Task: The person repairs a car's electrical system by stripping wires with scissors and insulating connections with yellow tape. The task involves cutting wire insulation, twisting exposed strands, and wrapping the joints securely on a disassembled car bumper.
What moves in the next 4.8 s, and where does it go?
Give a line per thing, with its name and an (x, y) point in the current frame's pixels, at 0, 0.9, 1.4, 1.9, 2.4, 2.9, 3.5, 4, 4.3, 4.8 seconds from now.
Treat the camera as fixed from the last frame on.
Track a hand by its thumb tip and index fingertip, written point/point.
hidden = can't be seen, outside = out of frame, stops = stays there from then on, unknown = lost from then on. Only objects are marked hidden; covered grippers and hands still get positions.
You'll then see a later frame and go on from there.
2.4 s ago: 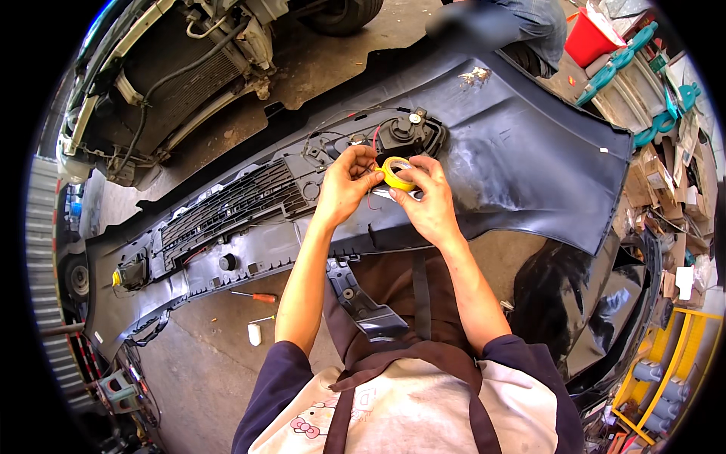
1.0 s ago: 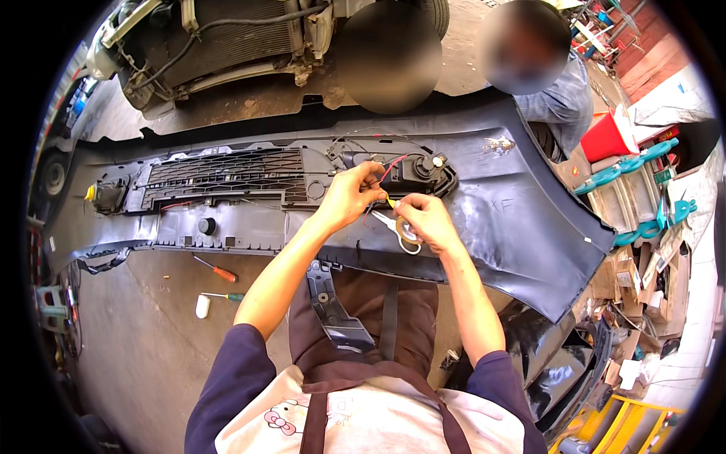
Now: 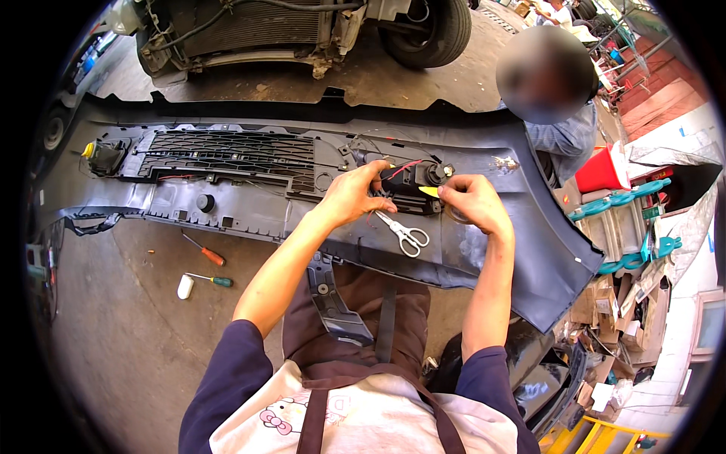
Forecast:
yellow tape roll: (451, 204) (389, 173) (409, 198) (409, 205) (406, 211) (407, 206) (406, 208) (401, 200) (399, 199) (387, 179)
red and black wire bundle: (388, 178) (404, 174) (397, 180) (397, 185) (401, 179) (398, 177) (390, 174) (391, 177) (397, 177) (400, 174)
left hand: (394, 210)/(386, 166) (391, 191)/(392, 182) (391, 184)/(389, 183) (387, 193)/(388, 191) (384, 196)/(391, 183) (387, 193)/(390, 179) (382, 181)/(381, 179) (386, 180)/(379, 181) (389, 178)/(385, 191) (391, 183)/(389, 197)
right hand: (440, 189)/(444, 198) (403, 181)/(407, 191) (396, 185)/(399, 190) (399, 192)/(399, 195) (406, 181)/(396, 191) (404, 177)/(397, 186) (401, 184)/(395, 193) (395, 187)/(395, 190) (393, 184)/(393, 183) (392, 180)/(395, 166)

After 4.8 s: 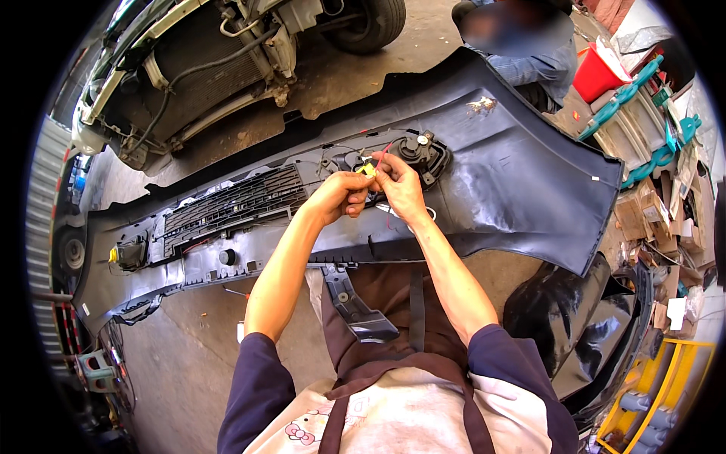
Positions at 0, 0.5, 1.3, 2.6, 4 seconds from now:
yellow tape roll: (365, 174) (365, 169) (379, 160) (380, 180) (358, 145)
red and black wire bundle: (379, 162) (380, 157) (368, 160) (375, 159) (361, 158)
left hand: (370, 176)/(375, 189) (373, 178)/(375, 190) (374, 183)/(361, 145) (372, 168)/(366, 168) (364, 164)/(360, 157)
right hand: (373, 172)/(372, 157) (376, 161)/(383, 155) (367, 167)/(394, 149) (390, 170)/(390, 161) (350, 152)/(348, 137)

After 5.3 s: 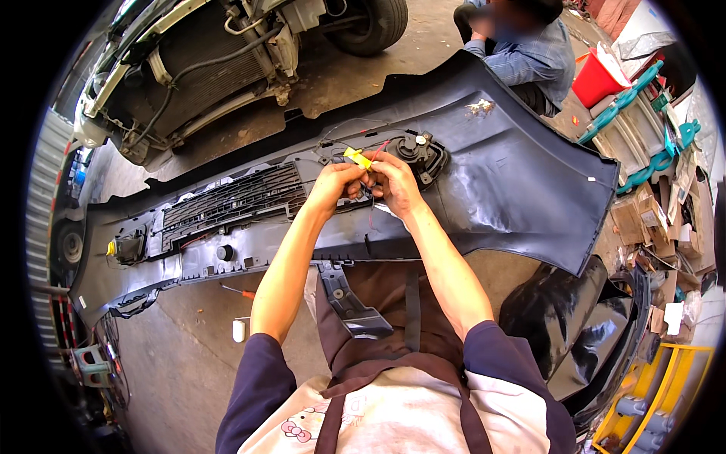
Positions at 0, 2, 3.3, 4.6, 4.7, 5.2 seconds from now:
yellow tape roll: (358, 159) (370, 183) (364, 160) (349, 143) (348, 143) (368, 183)
red and black wire bundle: (372, 165) (369, 155) (367, 143) (363, 151) stops
left hand: (362, 166)/(363, 180) (355, 167)/(355, 154) (369, 162)/(361, 152) (351, 153)/(352, 152) (353, 158)/(353, 153) (358, 156)/(358, 150)

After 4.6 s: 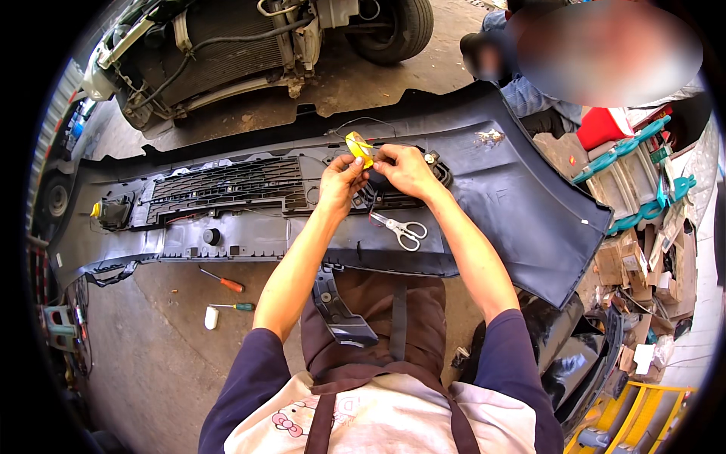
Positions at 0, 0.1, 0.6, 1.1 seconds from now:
yellow tape roll: (358, 149) (357, 148) (370, 191) (368, 183)
left hand: (359, 159)/(359, 158) (360, 164)/(360, 159) (365, 164)/(365, 157) (373, 176)/(365, 171)

